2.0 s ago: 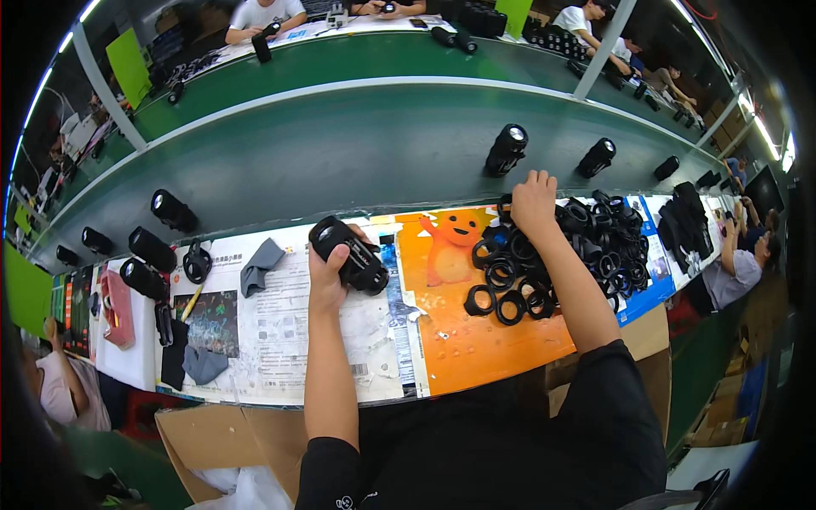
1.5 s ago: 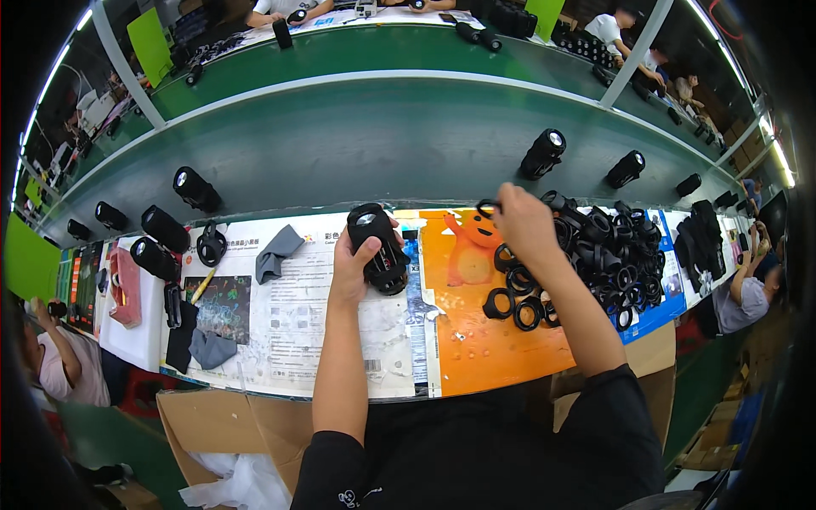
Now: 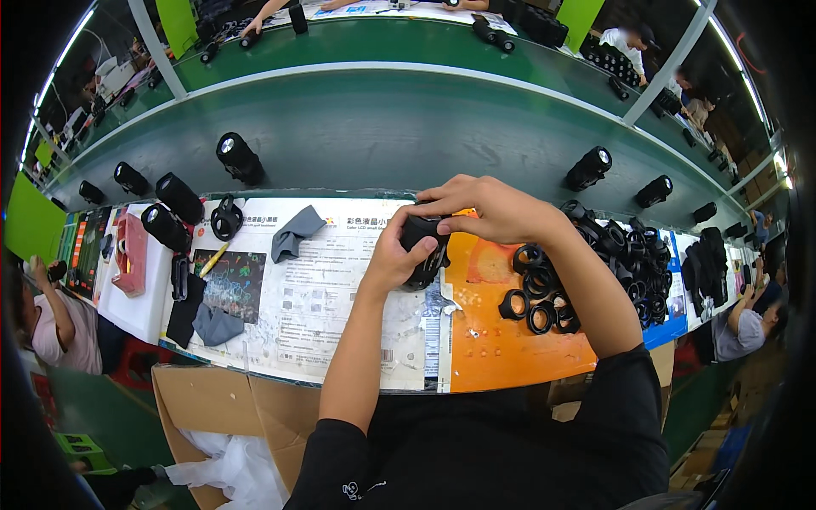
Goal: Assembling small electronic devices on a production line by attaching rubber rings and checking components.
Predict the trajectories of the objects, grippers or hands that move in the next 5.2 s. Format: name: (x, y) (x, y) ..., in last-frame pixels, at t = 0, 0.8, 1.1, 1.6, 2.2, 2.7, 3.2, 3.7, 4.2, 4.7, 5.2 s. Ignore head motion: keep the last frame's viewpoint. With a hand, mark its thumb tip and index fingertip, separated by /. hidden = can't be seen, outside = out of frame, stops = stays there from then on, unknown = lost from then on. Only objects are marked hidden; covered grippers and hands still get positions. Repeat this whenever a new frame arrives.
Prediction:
black cylindrical speaker: (422, 249) (428, 258) (428, 250) (436, 239) (443, 179) (473, 148) (570, 160) stops
black cylindrical speaker: (238, 159) (238, 159) (238, 159) (238, 159) (238, 159) (290, 152) (426, 198) (410, 225) (406, 230) (413, 231) (423, 241)
left hand: (437, 236)/(426, 208) (442, 249)/(428, 222) (446, 251)/(431, 217) (414, 240)/(424, 215) (366, 210)/(372, 188) (302, 147)/(268, 140) (390, 187)/(382, 186) (382, 218)/(384, 200) (370, 233)/(387, 205) (396, 236)/(396, 209) (376, 231)/(383, 210)
right hand: (444, 227)/(413, 208) (366, 220)/(372, 221) (376, 217)/(382, 224) (444, 172)/(432, 172) (452, 171)/(457, 163) (461, 146)/(474, 125) (407, 253)/(438, 199) (403, 272)/(412, 237) (400, 285)/(412, 243) (407, 280)/(412, 246) (394, 280)/(403, 247)

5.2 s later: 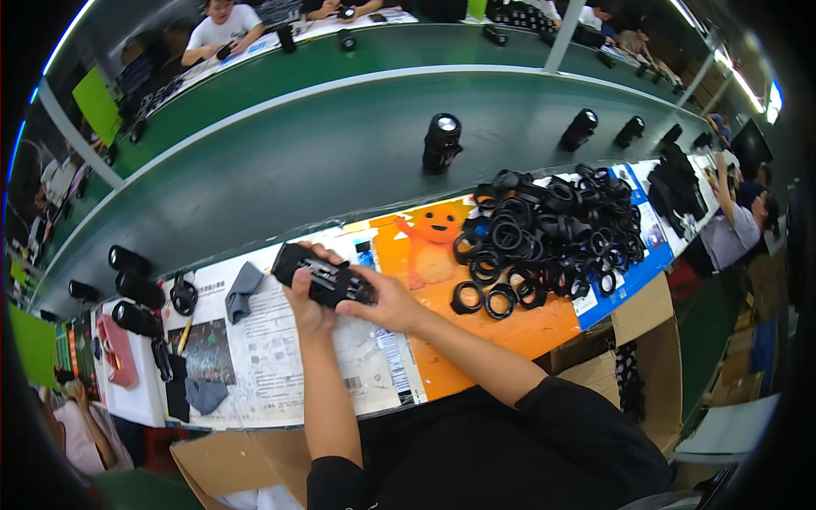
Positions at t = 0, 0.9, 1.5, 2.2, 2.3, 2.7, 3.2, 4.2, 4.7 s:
black cylindrical speaker: (321, 278) (307, 284) (329, 276) (320, 280) (321, 279) (320, 279) (334, 272) (337, 275) (289, 273)
black rubber ring: hidden (504, 179) (337, 239) (338, 241) (337, 241) (336, 246) hidden hidden hidden
left hand: (304, 270)/(309, 245) (337, 268)/(320, 240) (365, 268)/(338, 235) (359, 264)/(343, 235) (358, 264)/(343, 234) (361, 268)/(341, 231) (373, 267)/(352, 233) (390, 268)/(369, 239) (255, 262)/(293, 239)
right hand: (340, 309)/(344, 272) (513, 182)/(511, 178) (346, 230)/(348, 233) (358, 248)/(358, 242) (360, 249)/(357, 243) (370, 247)/(320, 257) (335, 257)/(322, 251) (306, 226)/(318, 231) (354, 262)/(350, 259)

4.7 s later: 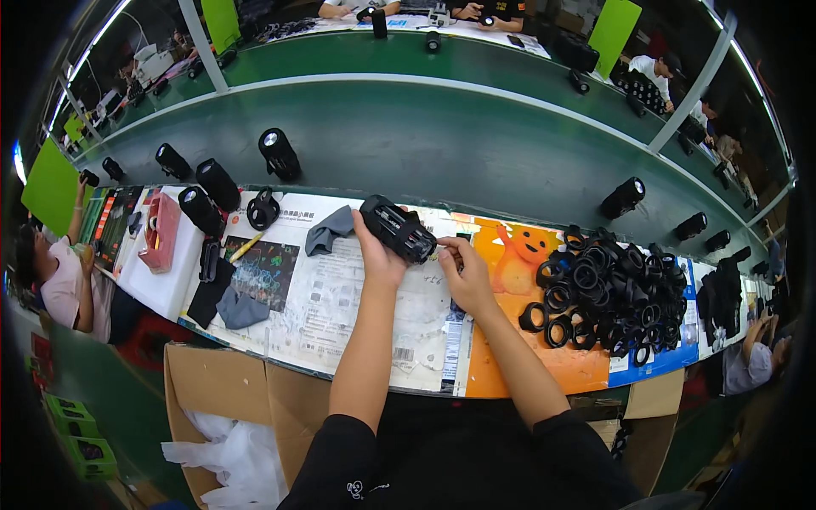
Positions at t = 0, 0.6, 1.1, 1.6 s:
black cylindrical speaker: (399, 229) (416, 226) (463, 157) (495, 150)
black cylindrical speaker: (279, 154) (279, 154) (279, 154) (315, 143)
left hand: (351, 210)/(396, 205) (368, 205)/(409, 191) (334, 176)/(325, 166) (318, 153)/(286, 143)
right hand: (446, 247)/(443, 243) (428, 264)/(445, 230) (469, 155)/(468, 138) (498, 148)/(493, 124)

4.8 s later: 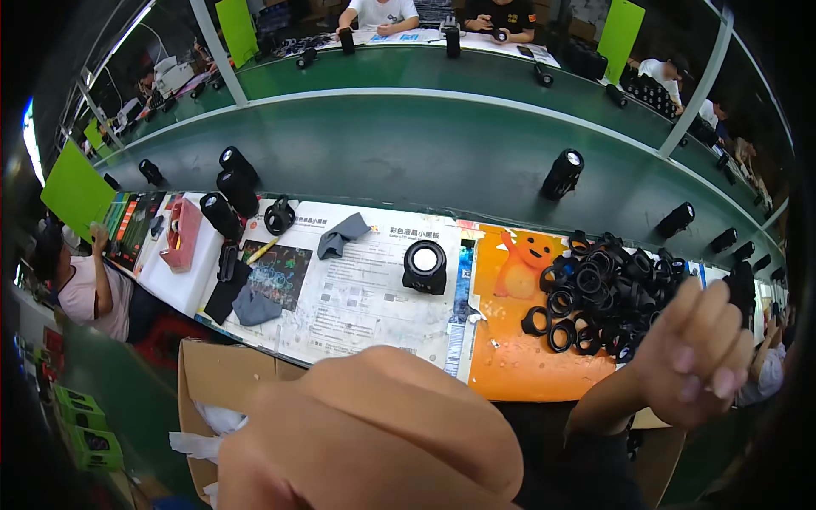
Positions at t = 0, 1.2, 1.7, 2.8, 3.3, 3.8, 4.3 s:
black cylindrical speaker: (425, 266) (444, 259) (425, 248) (432, 251) stops
right hand: (663, 397)/(712, 393) (470, 245)/(441, 261) (426, 285)/(445, 250) (430, 288)/(450, 259) (428, 285)/(447, 252) (569, 232)/(567, 224) (555, 222)/(561, 217)

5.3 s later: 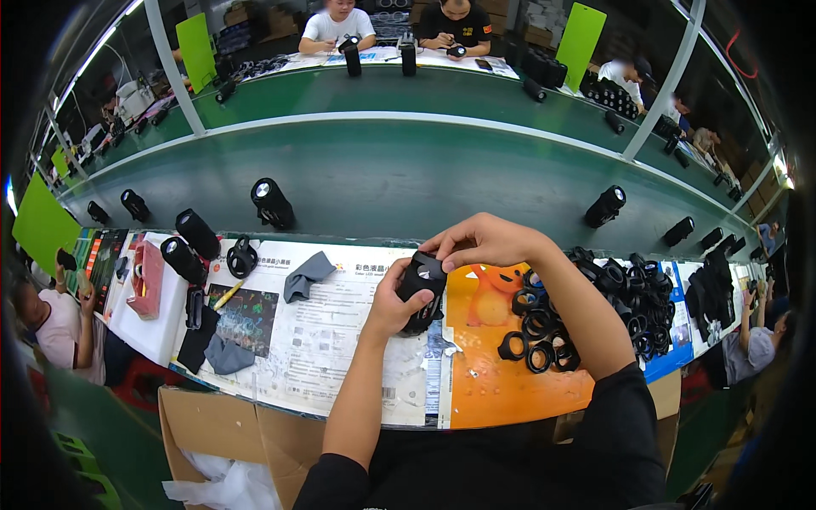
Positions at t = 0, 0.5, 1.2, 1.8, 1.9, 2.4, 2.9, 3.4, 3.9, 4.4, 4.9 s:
black cylindrical speaker: (421, 291) (417, 293) (416, 292) (423, 307) (421, 307) (425, 301) (435, 297) (426, 303) (419, 227) (473, 181) (499, 179)
black cylindrical speaker: (272, 204) (272, 204) (272, 204) (272, 204) (272, 204) (272, 204) (272, 204) (272, 204) (272, 204) (365, 184) (430, 251)
left hand: (432, 291)/(419, 261) (436, 292)/(423, 261) (433, 290)/(422, 258) (437, 295)/(428, 271) (437, 295)/(427, 270) (444, 300)/(431, 278) (451, 305)/(435, 283) (443, 292)/(429, 270) (392, 233)/(374, 210) (374, 196)/(347, 179) (383, 250)/(392, 243)
right hand: (447, 266)/(442, 263) (446, 275)/(445, 268) (442, 282)/(409, 276) (359, 262)/(372, 270) (362, 261)/(375, 272) (382, 259)/(392, 262) (396, 259)/(408, 261) (395, 238)/(402, 240) (455, 221)/(445, 224) (464, 188)/(474, 156) (415, 299)/(442, 256)

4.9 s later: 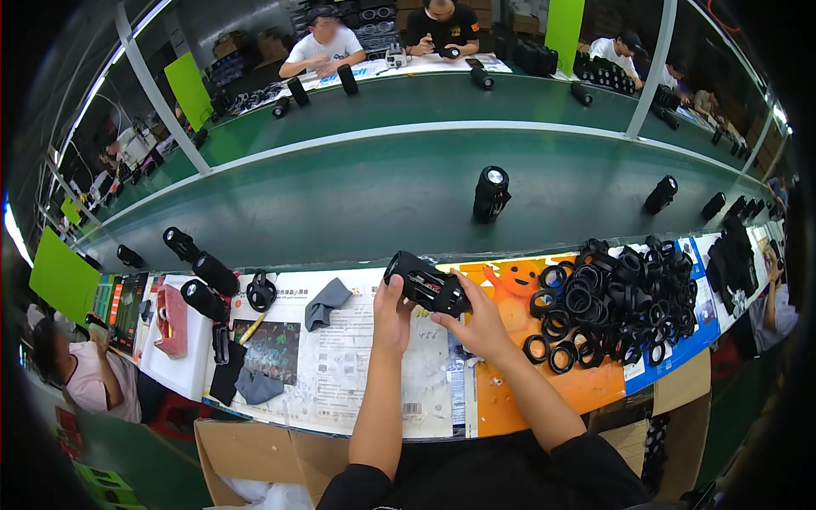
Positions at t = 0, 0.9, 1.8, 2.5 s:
black cylindrical speaker: (427, 284) (407, 300) (426, 300) (413, 310)
left hand: (395, 273)/(404, 264) (400, 299)/(413, 274) (420, 298)/(425, 279) (416, 291)/(420, 276)
right hand: (432, 316)/(454, 271) (429, 348)/(443, 301) (430, 342)/(446, 299) (547, 275)/(542, 268)

